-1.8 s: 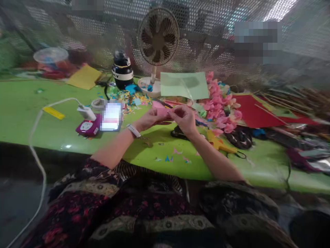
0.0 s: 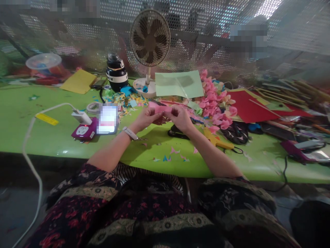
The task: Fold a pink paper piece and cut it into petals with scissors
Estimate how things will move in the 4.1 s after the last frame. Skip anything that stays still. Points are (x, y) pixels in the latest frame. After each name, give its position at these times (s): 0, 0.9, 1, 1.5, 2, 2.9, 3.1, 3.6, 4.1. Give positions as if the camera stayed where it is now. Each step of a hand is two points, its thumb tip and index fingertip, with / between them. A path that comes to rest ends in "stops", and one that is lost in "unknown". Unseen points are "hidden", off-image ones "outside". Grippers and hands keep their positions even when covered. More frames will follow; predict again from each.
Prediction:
small pink paper piece: (163, 111) (165, 106) (165, 107) (160, 104) (165, 105) (163, 110) stops
left hand: (165, 112)/(165, 116) (162, 109)/(161, 113) (163, 111)/(161, 116) (160, 107)/(158, 112) (155, 100)/(157, 106) (164, 114)/(164, 116) (164, 113)/(163, 116) (164, 112)/(165, 113) (164, 113)/(166, 114)
right hand: (161, 112)/(170, 116) (164, 110)/(171, 114) (163, 113)/(168, 115) (170, 109)/(172, 113) (166, 108)/(170, 113) (165, 111)/(166, 113) (164, 113)/(164, 114) (165, 110)/(166, 112) (165, 110)/(169, 113)

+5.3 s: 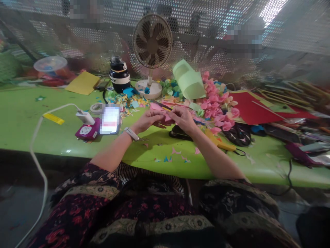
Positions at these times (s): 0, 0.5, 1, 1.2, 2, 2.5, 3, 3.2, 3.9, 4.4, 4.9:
small pink paper piece: (166, 114) (164, 115) (164, 114) (159, 109) (161, 113) (158, 110) (160, 110) (159, 107) stops
black-handled scissors: hidden hidden hidden (188, 119) (188, 119) (187, 118) (185, 108) (179, 112) (174, 115) stops
left hand: (166, 116)/(165, 119) (168, 120)/(165, 122) (166, 114)/(161, 117) (163, 109)/(158, 113) (163, 112)/(161, 114) (161, 113)/(161, 113) (161, 109)/(159, 111) (161, 106)/(158, 109) (161, 105)/(159, 108) (162, 106)/(160, 109) (160, 104)/(159, 107)
right hand: (167, 111)/(171, 117) (164, 113)/(173, 120) (167, 114)/(169, 120) (185, 112)/(186, 116) (197, 115)/(195, 112) (189, 123)/(192, 120) (185, 114)/(189, 114) (173, 117)/(180, 117) (168, 122)/(175, 122) (168, 121)/(175, 122) (168, 118)/(176, 122)

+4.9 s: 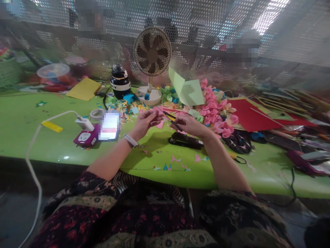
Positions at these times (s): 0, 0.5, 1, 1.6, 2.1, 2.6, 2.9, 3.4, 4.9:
left hand: (159, 111)/(158, 114) (160, 112)/(159, 115) (160, 112)/(158, 115) (159, 111)/(157, 115) (158, 111)/(156, 114) (157, 115)/(157, 114) (159, 117)/(157, 111) (155, 111)/(148, 109) (155, 111)/(150, 110)

